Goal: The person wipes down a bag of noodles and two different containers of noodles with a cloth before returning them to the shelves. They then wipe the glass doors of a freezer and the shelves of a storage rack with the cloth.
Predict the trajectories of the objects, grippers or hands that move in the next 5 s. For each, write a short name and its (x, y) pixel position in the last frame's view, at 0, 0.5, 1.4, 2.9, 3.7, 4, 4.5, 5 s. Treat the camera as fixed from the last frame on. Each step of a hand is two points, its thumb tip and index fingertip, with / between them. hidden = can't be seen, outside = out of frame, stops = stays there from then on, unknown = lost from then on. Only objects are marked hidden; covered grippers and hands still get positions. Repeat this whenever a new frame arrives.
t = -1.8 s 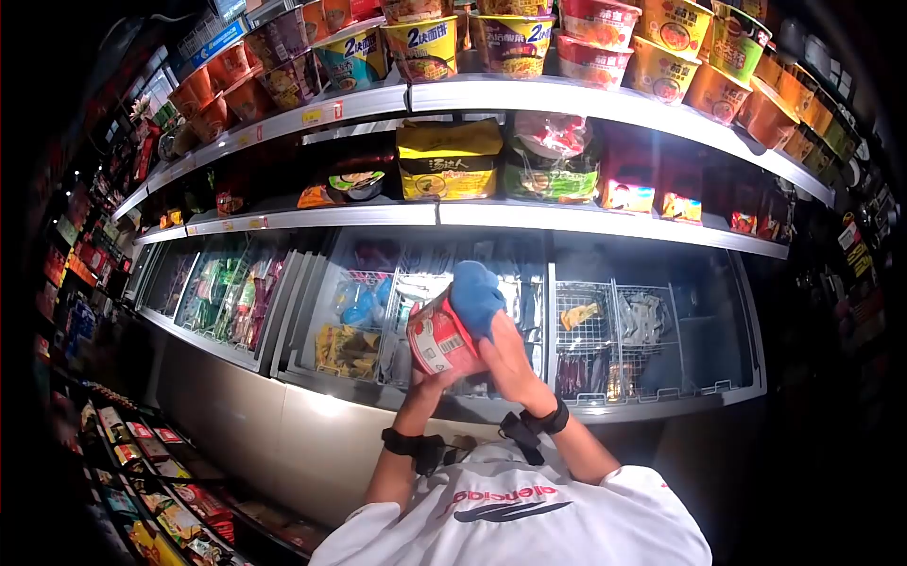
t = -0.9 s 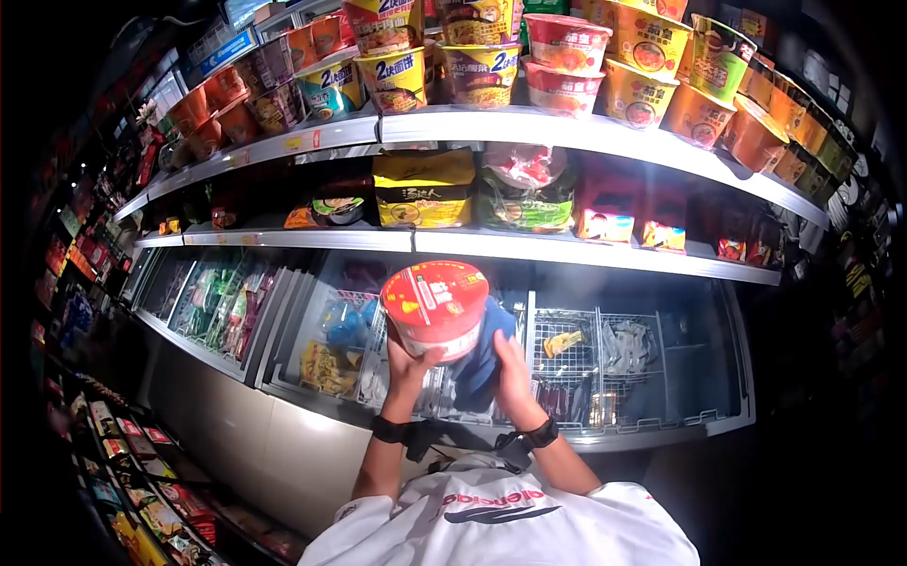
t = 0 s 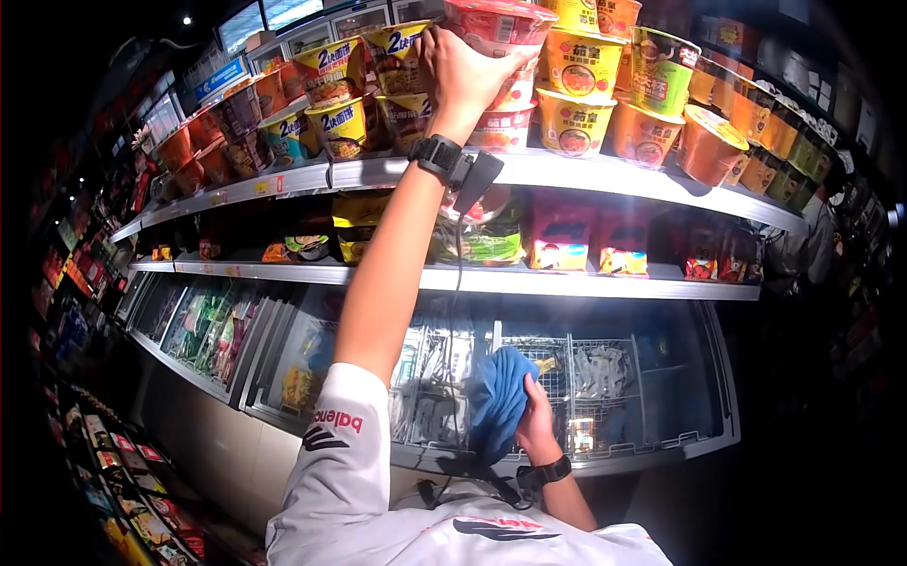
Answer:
blue cloth: (500, 399) (514, 404) (447, 446) (477, 429) (470, 360) (461, 329) (461, 420) (470, 322)
left hand: (532, 56)/(462, 25) (523, 47)/(457, 16) (438, 452)/(429, 434) (504, 438)/(491, 431) (482, 381)/(487, 362) (492, 322)/(487, 312) (448, 455)/(463, 439) (481, 309)/(480, 301)
right hand: (529, 375)/(513, 367) (542, 386)/(527, 380) (477, 432)/(464, 425) (562, 449)/(568, 431) stops

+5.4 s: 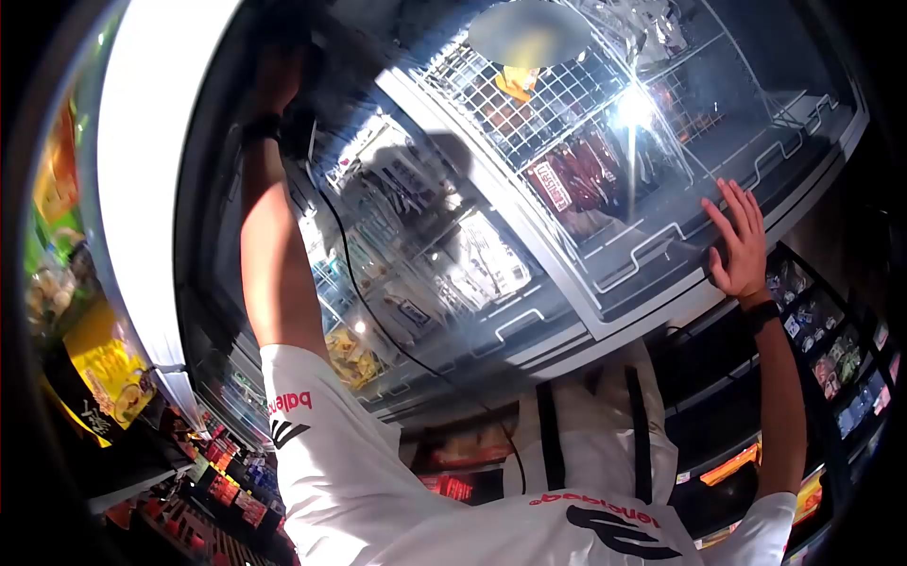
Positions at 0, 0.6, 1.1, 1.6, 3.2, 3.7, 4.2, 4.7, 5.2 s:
blue cloth: (312, 207) (281, 311) (350, 314) (478, 324) hidden hidden (332, 205) (492, 350) (517, 355)
left hand: (304, 56)/(291, 43) (313, 332)/(293, 316) (386, 321)/(367, 291) (514, 379)/(523, 349) (237, 304)/(229, 300) (224, 263)/(216, 258) (389, 214)/(368, 168) (551, 389)/(546, 371) (585, 376)/(583, 354)

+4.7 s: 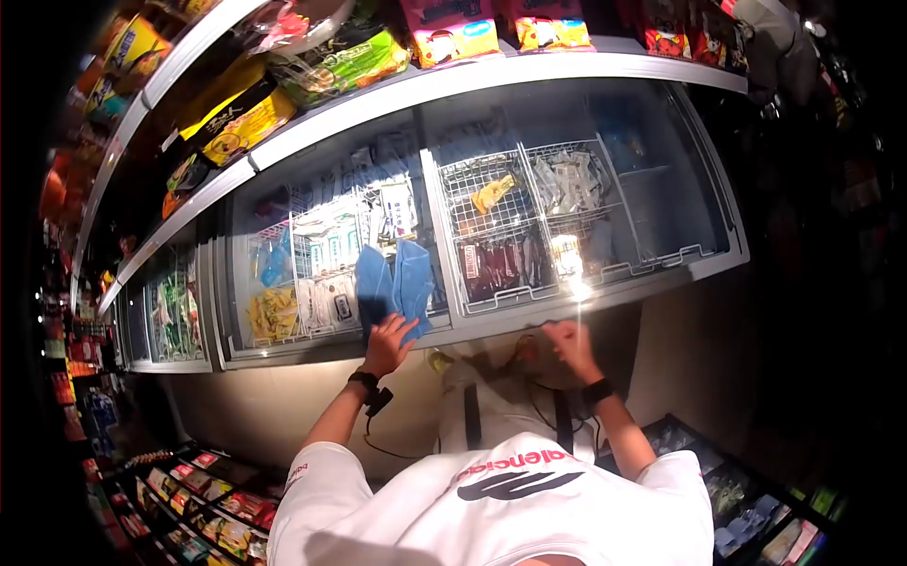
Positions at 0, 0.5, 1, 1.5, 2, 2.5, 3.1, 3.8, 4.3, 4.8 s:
blue cloth: (394, 289) (407, 290) (355, 187) (368, 204) (374, 253) (387, 216) (365, 196) (453, 300) (707, 244) (529, 291)
left hand: (413, 343)/(416, 321) (438, 336)/(441, 308) (376, 193)/(373, 172) (386, 246)/(391, 219) (394, 283)/(380, 243) (411, 234)/(402, 217) (384, 195)/(378, 185) (477, 315)/(465, 293) (710, 271)/(721, 252) (541, 313)/(545, 291)
right hand: (546, 327)/(553, 341) (506, 289)/(509, 266) (508, 283)/(505, 260) (506, 287)/(507, 263) (505, 287)/(504, 261) (508, 286)/(506, 261) (508, 286)/(508, 260) (563, 309)/(559, 302) (687, 383)/(676, 381) (681, 329)/(674, 330)

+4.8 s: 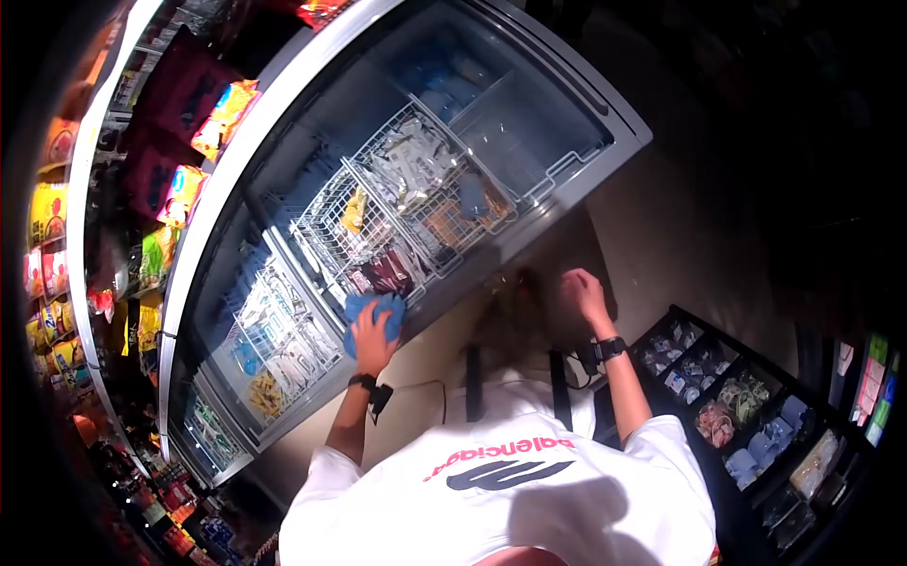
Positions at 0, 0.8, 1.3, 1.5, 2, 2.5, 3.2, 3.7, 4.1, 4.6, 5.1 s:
blue cloth: (374, 321) (522, 193) (498, 52) (556, 106) (510, 90) (502, 71) (493, 49) (598, 142) (604, 115) (572, 74) (475, 15)
left hand: (398, 332)/(389, 313) (563, 208)/(554, 185) (525, 52)/(513, 35) (590, 118)/(585, 95) (541, 93)/(528, 70) (443, 1)/outside (523, 55)/(517, 35) (627, 147)/(621, 120) (629, 125)/(625, 101) (572, 62)/(569, 49) outside
right hand: (571, 274)/(563, 278) (597, 223)/(599, 234) (707, 205)/(704, 212) (698, 197)/(695, 205) (596, 116)/(590, 87) (598, 117)/(591, 91) (607, 113)/(607, 108) (657, 120)/(656, 113) (638, 113)/(639, 100) (630, 119)/(633, 92) (631, 120)/(631, 94)

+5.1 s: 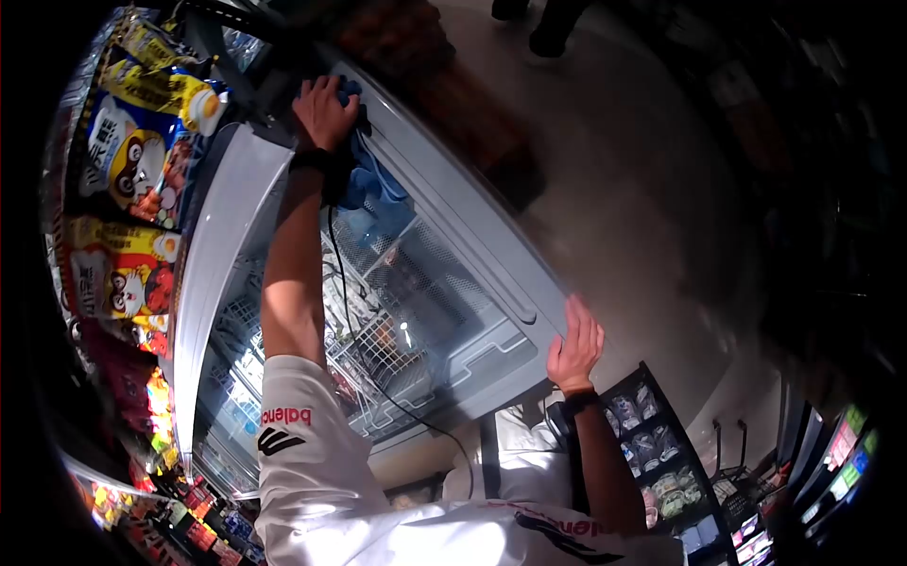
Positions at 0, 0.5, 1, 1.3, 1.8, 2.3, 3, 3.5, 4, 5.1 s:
blue cloth: (357, 149) (371, 198) (486, 341) (431, 409) (396, 430) (510, 379) (350, 439) (360, 448) (421, 429) (465, 394)
left hand: (353, 94)/(338, 78) (416, 174)/(400, 153) (536, 360)/(535, 340) (458, 411)/(443, 396) (408, 407)/(384, 412) (556, 370)/(543, 358) (362, 434)/(346, 430) (375, 436)/(349, 432) (438, 444)/(395, 430) (457, 416)/(460, 403)
right hand: (561, 337)/(571, 301) (557, 341)/(567, 305) (558, 344)/(564, 310) (554, 342)/(563, 314) (576, 353)/(580, 325) (576, 371)/(574, 348) (557, 476)/(569, 476) (407, 457)/(386, 441) (453, 433)/(420, 415) (492, 404)/(469, 386)

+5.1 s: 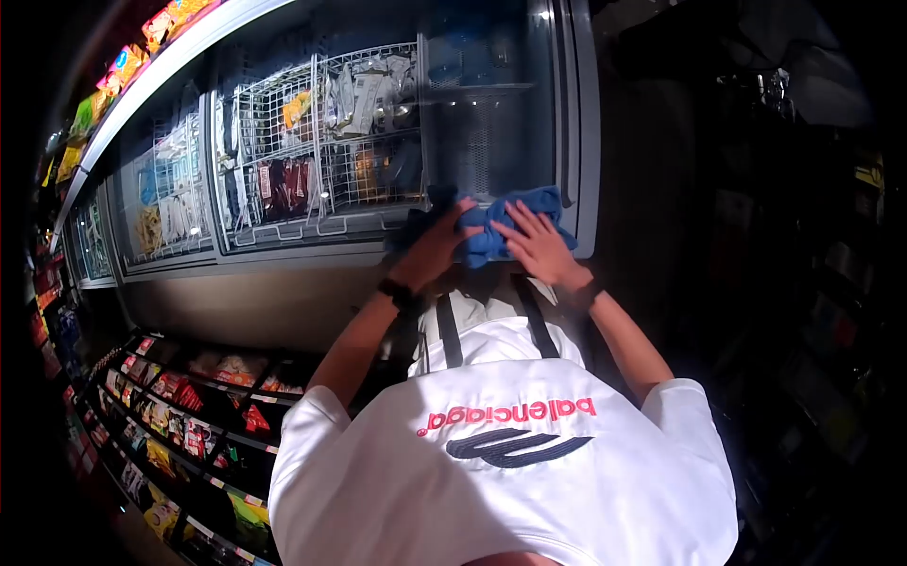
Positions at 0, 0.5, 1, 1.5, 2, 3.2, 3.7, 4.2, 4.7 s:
blue cloth: (489, 226) (499, 176) (478, 45) (478, 37) (474, 56) (224, 193) (321, 220) (533, 218) (402, 329)
left hand: (458, 247)/(486, 229) (478, 197)/(495, 158) (471, 80)/(463, 56) (494, 52)/(466, 14) (463, 74)/(453, 48) (236, 215)/(226, 210) (337, 262)/(321, 254) (528, 270)/(514, 251) (399, 376)/(377, 367)
right hand: (509, 248)/(496, 223) (517, 176)/(528, 145) (505, 38)/(513, 12) outside outside (202, 178)/(188, 170) (318, 223)/(298, 207) (554, 230)/(540, 202) (412, 297)/(404, 304)

